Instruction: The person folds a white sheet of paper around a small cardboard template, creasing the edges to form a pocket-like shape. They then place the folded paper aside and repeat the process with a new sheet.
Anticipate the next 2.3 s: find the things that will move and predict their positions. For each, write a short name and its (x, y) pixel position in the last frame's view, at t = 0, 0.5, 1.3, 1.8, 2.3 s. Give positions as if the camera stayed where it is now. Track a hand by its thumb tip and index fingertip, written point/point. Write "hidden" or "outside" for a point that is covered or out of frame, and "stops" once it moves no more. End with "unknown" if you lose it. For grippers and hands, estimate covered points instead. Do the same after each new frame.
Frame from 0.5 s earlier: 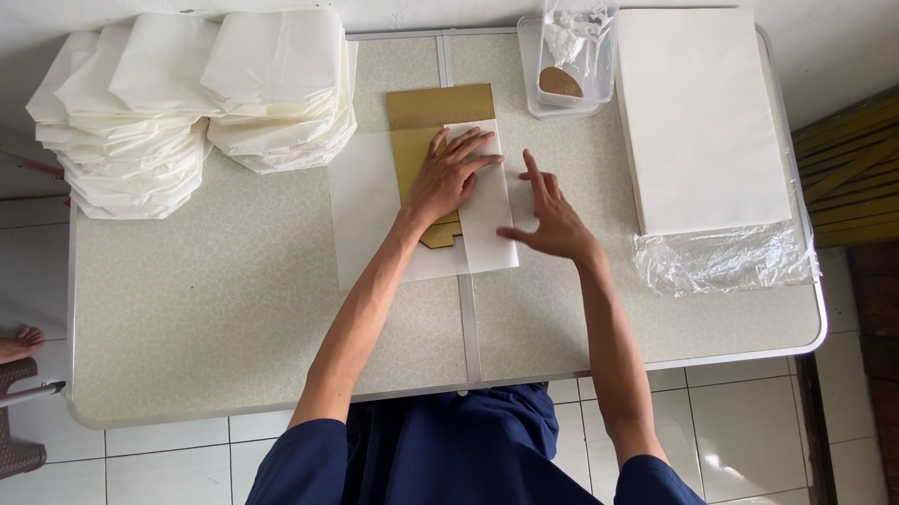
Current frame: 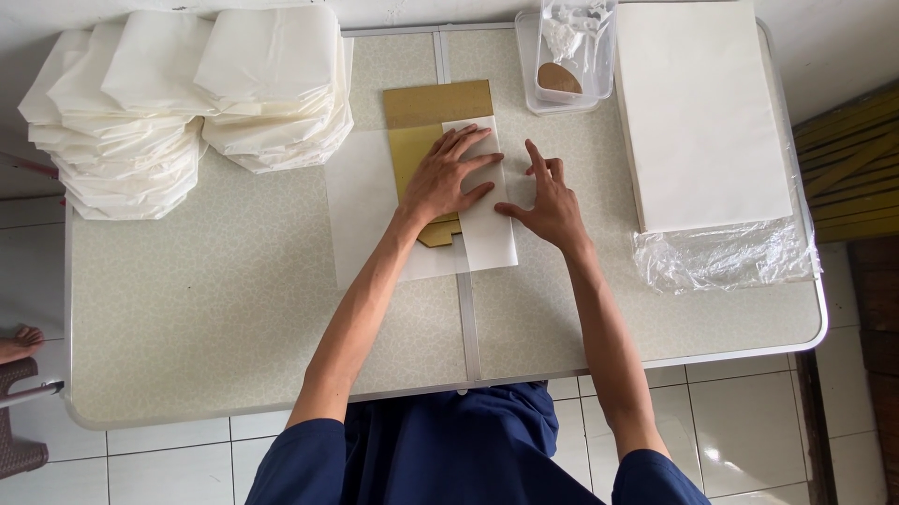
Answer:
right hand: (491, 207)/(528, 143) (493, 210)/(529, 137) (505, 217)/(530, 139) (505, 236)/(520, 149) (506, 233)/(529, 139)

